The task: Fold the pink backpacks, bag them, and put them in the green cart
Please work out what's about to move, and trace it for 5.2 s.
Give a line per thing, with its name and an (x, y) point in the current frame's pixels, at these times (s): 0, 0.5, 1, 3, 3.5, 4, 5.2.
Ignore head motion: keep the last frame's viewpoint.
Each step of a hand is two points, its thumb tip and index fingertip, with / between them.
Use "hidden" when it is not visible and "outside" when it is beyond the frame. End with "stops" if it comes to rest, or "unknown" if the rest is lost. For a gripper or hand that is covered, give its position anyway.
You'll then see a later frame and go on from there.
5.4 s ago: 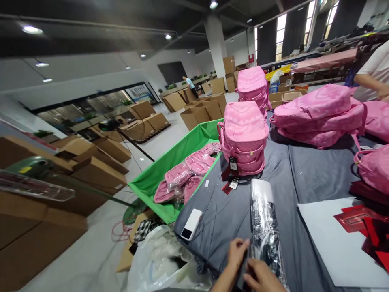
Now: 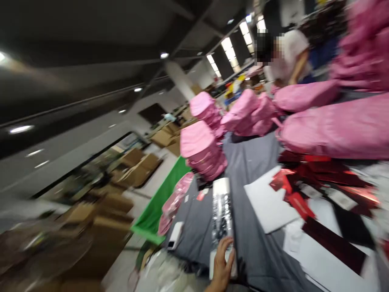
stack of clear printed plastic bags: (222, 225) (220, 228) (220, 219) (257, 215) (251, 214) (249, 215) (248, 210)
left hand: (231, 248)/(230, 242) (220, 243)/(218, 243) (219, 248)/(221, 244) (235, 237)/(236, 228) (228, 241)/(230, 228) (212, 229)/(213, 220) (212, 234)/(201, 227)

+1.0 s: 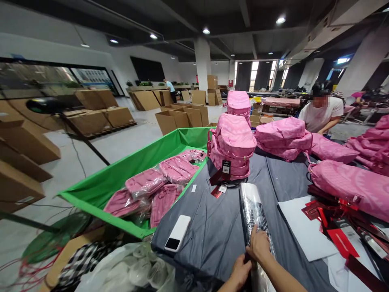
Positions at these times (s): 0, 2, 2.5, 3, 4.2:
stack of clear printed plastic bags: (256, 230) (298, 238) (292, 234) (293, 236) (282, 228)
left hand: (258, 264)/(255, 259) (274, 255)/(271, 244) (267, 258)/(266, 243) (244, 238)/(241, 227) (231, 243)/(216, 231)
right hand: (251, 247)/(256, 226) (325, 244)/(313, 237) unknown

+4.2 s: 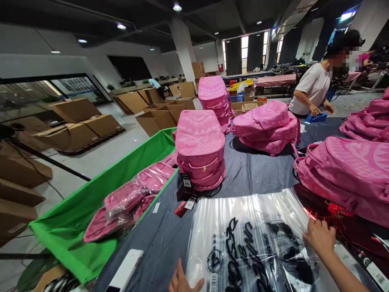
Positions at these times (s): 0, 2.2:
left hand: (194, 274)/(178, 259) (278, 219)/(281, 224)
right hand: (310, 229)/(311, 224) (294, 249)/(286, 233)

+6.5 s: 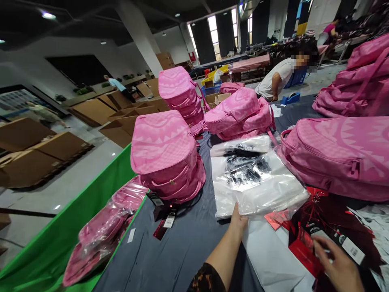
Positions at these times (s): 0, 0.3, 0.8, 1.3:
stack of clear printed plastic bags: (252, 178) (252, 180) (247, 179) (244, 180)
bunch of red hang tags: (328, 231) (316, 226) (313, 222) (310, 219)
left hand: (241, 198)/(243, 201) (262, 212)/(261, 207) (296, 216)/(291, 193) (286, 220)/(287, 204)
right hand: (313, 242)/(310, 238) (309, 200)/(310, 199) unknown

